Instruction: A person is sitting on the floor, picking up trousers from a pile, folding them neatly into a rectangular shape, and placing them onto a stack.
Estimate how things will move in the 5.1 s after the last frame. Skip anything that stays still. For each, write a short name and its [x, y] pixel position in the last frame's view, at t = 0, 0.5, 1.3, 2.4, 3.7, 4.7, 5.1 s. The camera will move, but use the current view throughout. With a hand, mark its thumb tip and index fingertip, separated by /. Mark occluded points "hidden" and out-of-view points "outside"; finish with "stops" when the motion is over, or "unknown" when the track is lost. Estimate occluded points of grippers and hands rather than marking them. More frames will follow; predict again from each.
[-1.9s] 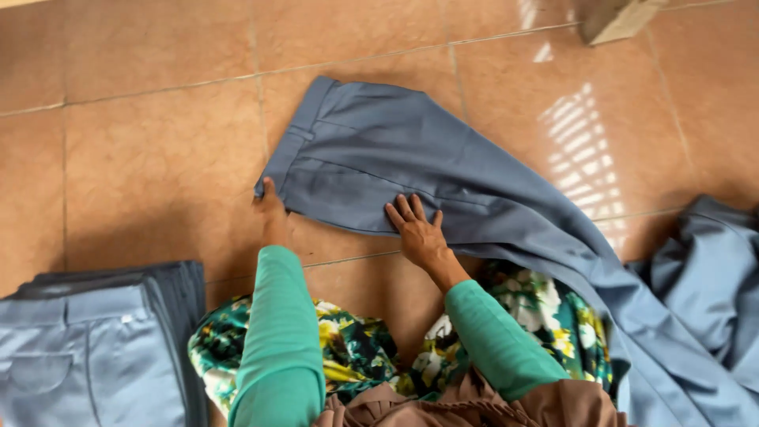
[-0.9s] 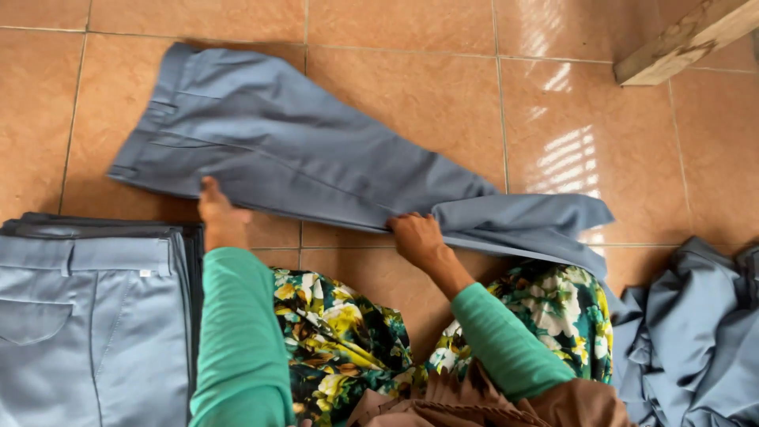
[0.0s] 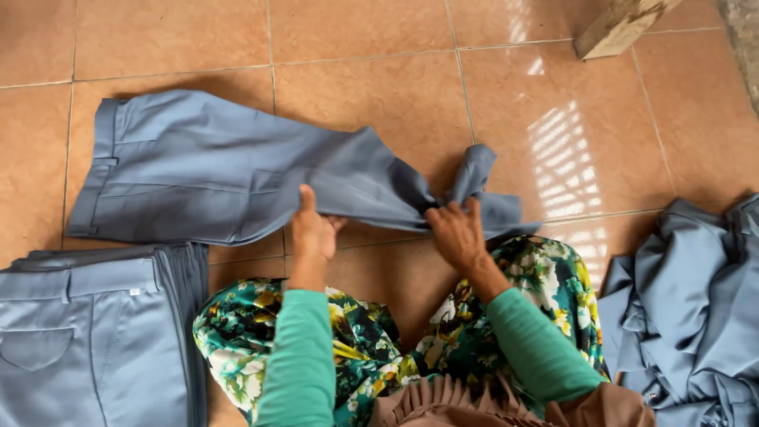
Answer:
blue-grey trousers: [302, 172] [295, 150] [290, 185] stops
left hand: [304, 180]/[310, 197] [189, 172]/[214, 169] [294, 237]/[302, 250] [266, 215]/[267, 224] [271, 228]/[237, 237] [337, 187]/[325, 168] [343, 199]/[332, 185]
right hand: [436, 221]/[432, 222] [496, 155]/[480, 155] [464, 212]/[475, 209] [466, 220]/[475, 217] [466, 196]/[479, 184] [453, 205]/[486, 181] [457, 198]/[470, 187]

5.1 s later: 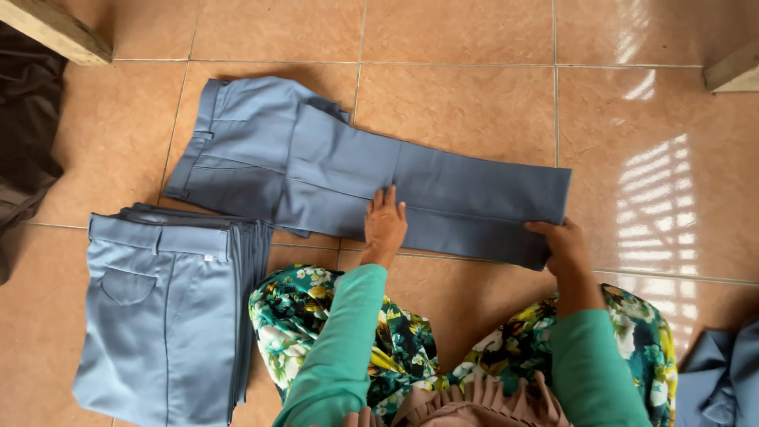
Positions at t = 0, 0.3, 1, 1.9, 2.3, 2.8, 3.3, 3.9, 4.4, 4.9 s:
blue-grey trousers: [356, 178] [416, 194] [399, 180] [397, 180] [394, 177] [400, 184] [485, 213] [452, 219] [465, 218] [463, 214]
left hand: [404, 204]/[395, 189] [496, 230]/[487, 210] [395, 192]/[410, 194] [446, 200]/[440, 177] [433, 200]/[426, 176] [418, 242]/[410, 221] [500, 250]/[508, 257] [385, 227]/[378, 219] [404, 261]/[387, 229] [428, 241]/[420, 218]
right hand: [523, 225]/[540, 216] [659, 222]/[662, 213] [461, 201]/[473, 183] [529, 204]/[542, 182] [560, 206]/[579, 190] [561, 243]/[562, 240] [552, 226]/[568, 201] [500, 248]/[507, 231] [526, 245]/[526, 221] [469, 228]/[472, 206]

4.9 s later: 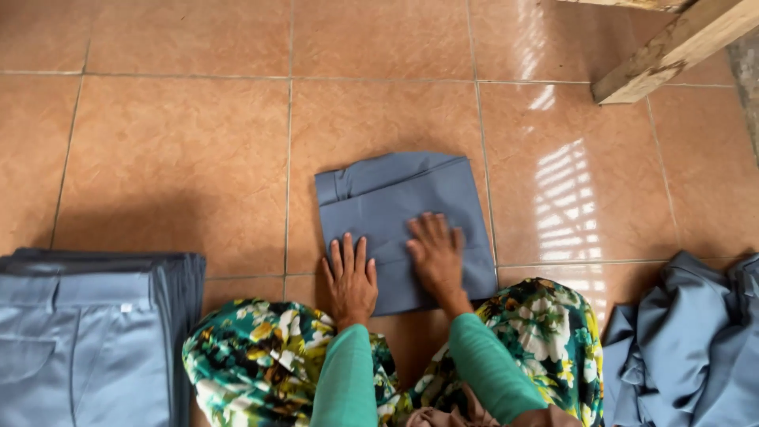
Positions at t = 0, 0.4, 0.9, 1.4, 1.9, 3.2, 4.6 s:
blue-grey trousers: [403, 231] [407, 227] [399, 224] [385, 219] [389, 225] [370, 269] [385, 244]
left hand: [372, 261]/[363, 238] [370, 259]/[363, 236] [370, 257]/[363, 233] [359, 254]/[350, 233] [357, 255]/[345, 236] [366, 238]/[335, 222] [327, 261]/[314, 263]
right hand: [410, 244]/[411, 222] [387, 234]/[387, 207] [427, 178]/[435, 155] [440, 207]/[445, 183] [434, 253]/[442, 226] [404, 308]/[417, 308] [361, 184]/[365, 175]

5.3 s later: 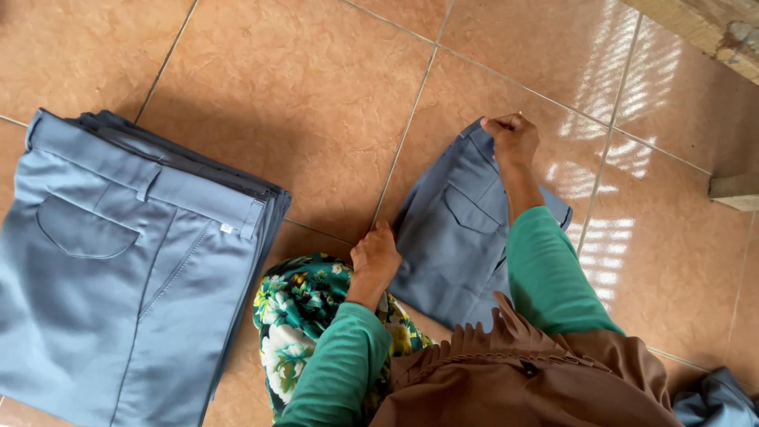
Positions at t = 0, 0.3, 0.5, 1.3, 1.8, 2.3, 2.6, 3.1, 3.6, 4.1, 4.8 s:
blue-grey trousers: [472, 231] [471, 231] [476, 234] [481, 239] [475, 237] [473, 255] [483, 273] [150, 290] [144, 287] [123, 300] [137, 294]
left hand: [387, 250]/[383, 238] [380, 254]/[375, 250] [402, 226]/[385, 200] [449, 233]/[445, 201] [468, 286]/[454, 294] [469, 302]/[445, 295] [474, 310]/[453, 279] [115, 382]/[59, 353] [138, 369]/[91, 375] [134, 379]/[55, 393] [292, 248]/[243, 224]
right hand: [481, 123]/[487, 126] [490, 126]/[493, 128] [504, 132]/[511, 128] [471, 281]/[489, 255] [502, 303]/[540, 283] [515, 290]/[502, 288] [557, 252]/[556, 258] [339, 150]/[358, 117] [244, 220]/[266, 176] [252, 219]/[259, 177] [312, 224]/[320, 184]

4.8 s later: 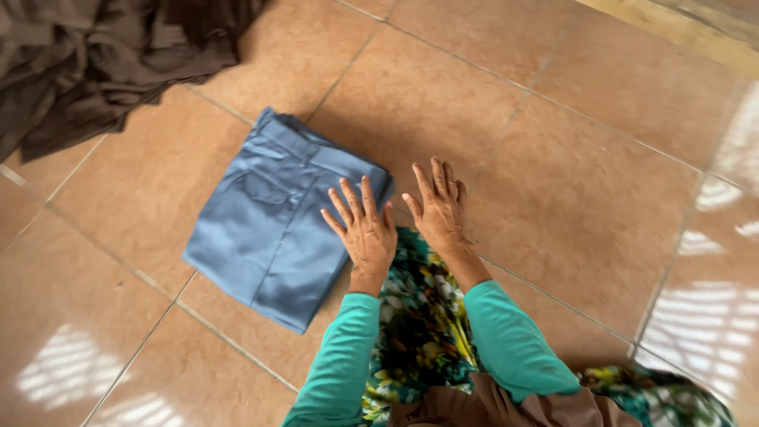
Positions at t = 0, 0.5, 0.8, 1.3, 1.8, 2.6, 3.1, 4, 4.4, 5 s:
blue-grey trousers: hidden hidden hidden outside outside outside outside outside [757, 386] outside
left hand: [388, 206]/[362, 179] [480, 223]/[467, 194] [549, 272]/[542, 240] outside outside [622, 285]/[612, 267] [599, 276]/[579, 250] [603, 245]/[577, 248] [551, 268]/[537, 270] [596, 246]/[567, 228]
right hand: [404, 195]/[415, 165] [498, 222]/[520, 200] [563, 269]/[590, 254] outside outside outside outside [720, 266]/[722, 255] [627, 240]/[639, 235] [598, 299]/[596, 294]

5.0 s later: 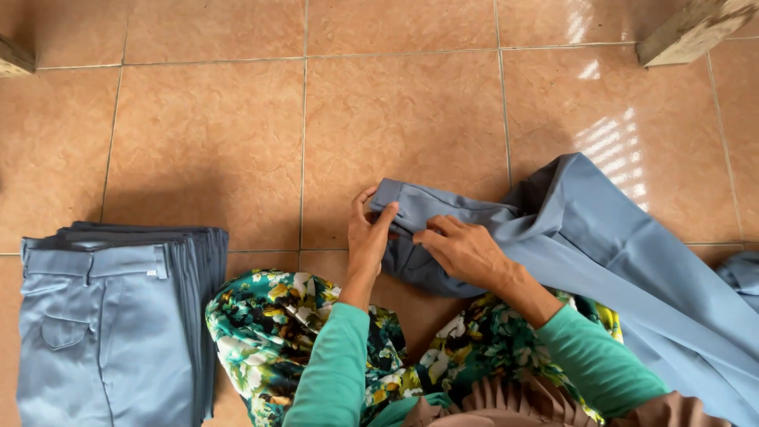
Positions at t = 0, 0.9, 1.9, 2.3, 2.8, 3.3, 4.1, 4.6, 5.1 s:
blue-grey trousers: [575, 249] [540, 103] [404, 163] [347, 165] [336, 173] [324, 136] [323, 168] stops
left hand: [394, 197]/[374, 187] [335, 63]/[337, 52] [322, 180]/[326, 199] [221, 199]/[226, 214] [340, 192]/[364, 204] [238, 114]/[260, 118] [301, 220]/[283, 212] [324, 229]/[321, 214] [331, 234]/[330, 228]
right hand: [425, 244]/[423, 239] [575, 87]/[578, 78] [373, 211]/[375, 218] [400, 226]/[397, 225] [398, 234]/[384, 220] [511, 162]/[496, 145] [502, 213]/[500, 201] [482, 204]/[490, 206] [491, 216]/[501, 213]

